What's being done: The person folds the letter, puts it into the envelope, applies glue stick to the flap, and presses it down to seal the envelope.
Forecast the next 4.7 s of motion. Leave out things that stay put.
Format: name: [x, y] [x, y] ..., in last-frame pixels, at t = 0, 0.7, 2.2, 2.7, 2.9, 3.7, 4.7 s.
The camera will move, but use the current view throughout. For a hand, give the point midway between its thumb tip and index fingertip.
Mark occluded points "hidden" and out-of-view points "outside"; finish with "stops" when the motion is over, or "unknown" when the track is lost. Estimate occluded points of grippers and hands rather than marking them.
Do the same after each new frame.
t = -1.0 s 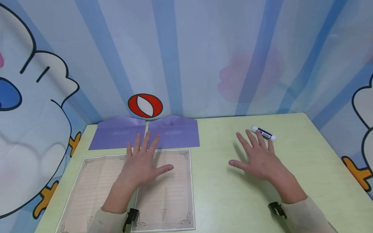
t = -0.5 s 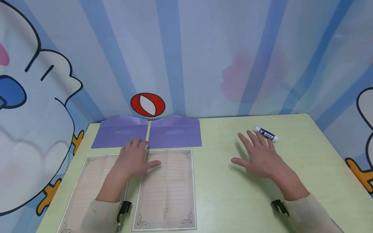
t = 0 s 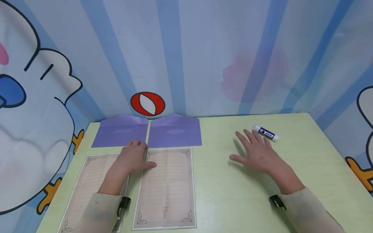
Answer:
beige lined letter paper: [166, 188] [164, 186] [194, 149] [204, 139] [207, 136] [204, 136] [211, 155]
left hand: [153, 154] [153, 157] [173, 122] [179, 119] [184, 124] [184, 130] [188, 142]

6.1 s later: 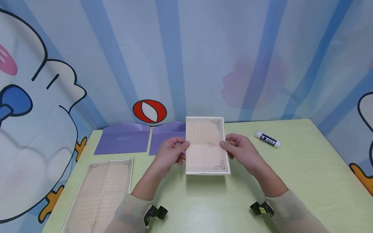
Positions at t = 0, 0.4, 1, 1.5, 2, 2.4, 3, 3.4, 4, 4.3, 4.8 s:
beige lined letter paper: [206, 146] [207, 143] [206, 151] [204, 151] [204, 151] [209, 160] [211, 160] [218, 153] [209, 164] [205, 157] [198, 141]
left hand: [189, 143] [189, 141] [190, 142] [189, 142] [192, 144] [202, 150] [204, 152] [201, 152] [204, 151] [198, 145] [182, 134]
right hand: [218, 141] [219, 138] [218, 137] [218, 141] [216, 144] [208, 149] [208, 148] [216, 141] [205, 150] [210, 147] [221, 137]

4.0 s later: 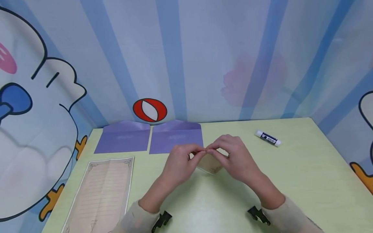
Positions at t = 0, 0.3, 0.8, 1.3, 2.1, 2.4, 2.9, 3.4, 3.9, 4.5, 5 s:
beige lined letter paper: [209, 162] [206, 156] [198, 140] [204, 132] [212, 135] [217, 135] [229, 138] stops
purple envelope: [177, 136] [177, 136] [177, 136] [177, 136] [177, 136] [177, 136] [177, 141] [186, 152] [190, 164] [189, 160] [184, 149]
left hand: [204, 150] [198, 144] [182, 133] [188, 139] [191, 142] [175, 136] [167, 139] [173, 148] [172, 151] [171, 148] [167, 132]
right hand: [206, 149] [210, 146] [221, 136] [213, 138] [221, 136] [224, 134] [235, 135] [238, 136] [238, 137] stops

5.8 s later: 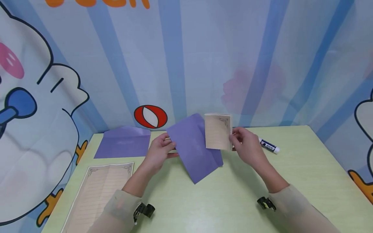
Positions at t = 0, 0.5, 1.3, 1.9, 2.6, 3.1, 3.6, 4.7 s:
beige lined letter paper: [219, 132] [212, 140] [209, 145] [210, 149] [212, 144] [213, 144] hidden hidden
purple envelope: [195, 149] [195, 150] [197, 157] [198, 159] [201, 153] [204, 154] [206, 155] [196, 140]
left hand: [178, 137] [178, 137] [180, 138] [181, 139] [186, 143] [188, 143] [190, 145] [185, 145]
right hand: [226, 134] [220, 140] [213, 144] [212, 147] [212, 145] [211, 146] [211, 146] [213, 149]

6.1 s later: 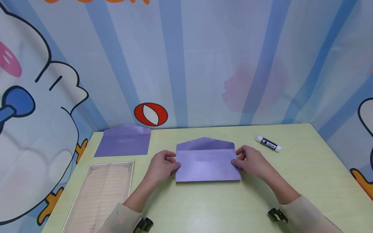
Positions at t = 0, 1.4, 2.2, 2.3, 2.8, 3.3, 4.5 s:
purple envelope: [207, 162] [210, 174] stops
black and white glue stick: [269, 144] [269, 144] [265, 141] [264, 141] [264, 141] [253, 135] [204, 151]
white glue stick cap: [259, 138] [259, 138] [259, 139] [258, 139] [258, 140] [248, 129] [214, 147]
left hand: [178, 157] [180, 161] [183, 140] [184, 140] [184, 140] [186, 140] [205, 150]
right hand: [230, 156] [236, 158] [257, 137] [258, 137] [257, 142] [244, 133] [206, 148]

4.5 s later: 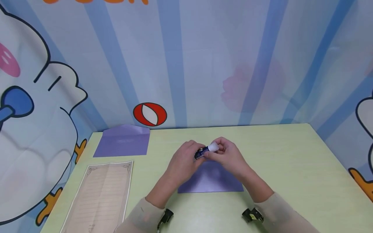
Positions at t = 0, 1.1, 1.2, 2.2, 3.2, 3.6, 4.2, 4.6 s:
black and white glue stick: [203, 151] [202, 151] [202, 151] [201, 152] [193, 146] [192, 145] [189, 144] [189, 142]
white glue stick cap: [213, 147] [210, 149] [210, 149] [209, 151] [236, 138] [260, 137] [260, 140] hidden
left hand: [204, 151] [198, 150] [198, 150] [197, 150] [194, 145] [193, 142] [190, 141] [189, 139]
right hand: [206, 148] [207, 145] [207, 144] [208, 147] [231, 136] [250, 136] [252, 138] [229, 134]

